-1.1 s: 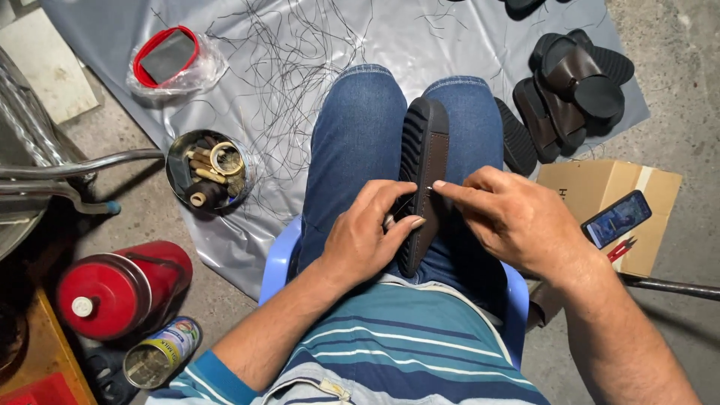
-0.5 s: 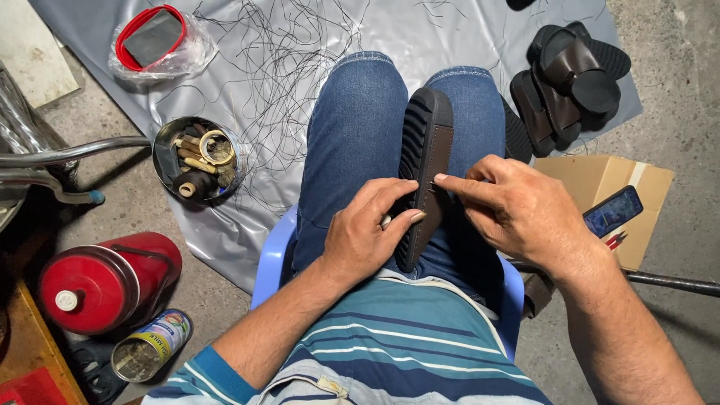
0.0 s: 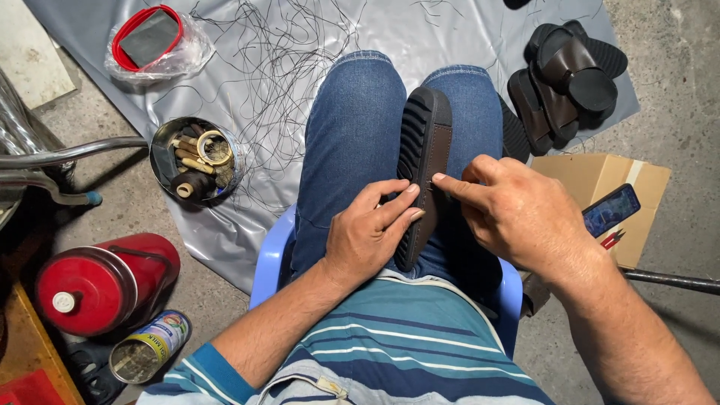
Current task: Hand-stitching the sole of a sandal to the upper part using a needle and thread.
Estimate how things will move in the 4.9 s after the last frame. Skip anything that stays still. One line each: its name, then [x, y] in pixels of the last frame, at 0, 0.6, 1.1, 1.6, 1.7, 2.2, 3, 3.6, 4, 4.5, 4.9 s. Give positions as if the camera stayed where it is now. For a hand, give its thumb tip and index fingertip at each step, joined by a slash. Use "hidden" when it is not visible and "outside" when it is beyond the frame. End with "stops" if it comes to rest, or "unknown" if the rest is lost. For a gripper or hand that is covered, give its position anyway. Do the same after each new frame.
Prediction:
brown sandal with black sole: [423, 172] [424, 161] [436, 166] [440, 173] [431, 173] [433, 175] [435, 174] [447, 177] [438, 175] [436, 175] [429, 176]
stitching awl: [435, 186] [435, 184] hidden hidden hidden hidden [487, 202] [513, 185] [479, 194] [461, 197] [450, 202]
black stitching thread: hidden hidden hidden hidden [416, 180] [468, 184] [450, 189] [446, 185] [436, 188] [440, 189] [437, 195]
left hand: [416, 212]/[417, 188] [420, 214]/[420, 191] [384, 211]/[392, 200] [417, 193]/[426, 180] [408, 182]/[408, 160] [414, 190]/[444, 157] [441, 182]/[446, 173] [430, 183]/[440, 172] [424, 190]/[432, 183] [427, 197]/[432, 194] [423, 208]/[431, 202]
right hand: [467, 202]/[435, 177] [454, 192]/[439, 180] [455, 190]/[446, 176] [466, 199]/[448, 183] [460, 200]/[441, 183] [508, 207]/[481, 159] [469, 222]/[460, 159] [485, 179]/[485, 157] [448, 213]/[449, 176] [452, 193]/[452, 195] [442, 201]/[449, 200]

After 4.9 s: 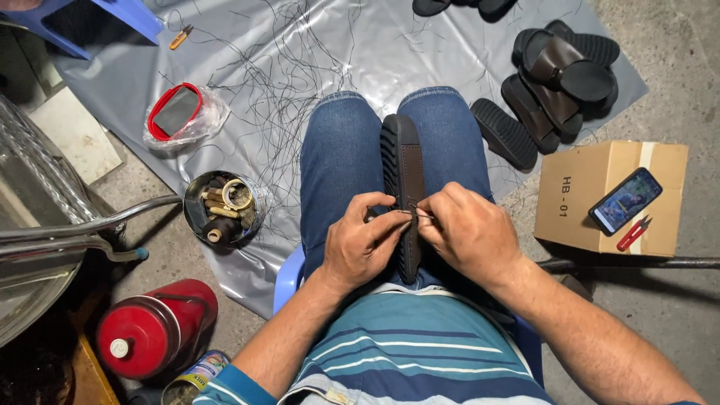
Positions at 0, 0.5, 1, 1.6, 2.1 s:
stitching awl: [428, 214] [645, 149] [421, 198] [426, 193] [456, 213]
black stitching thread: [413, 209] [493, 172] [408, 198] [402, 196] [362, 208]
left hand: [402, 222]/[407, 216] [393, 241]/[399, 227] [370, 250]/[380, 247] [387, 215]/[388, 190] [267, 200]/[286, 197]
right hand: [420, 214]/[427, 213] [588, 145]/[583, 145] [418, 193]/[417, 188] [414, 185]/[412, 183] [455, 230]/[438, 192]

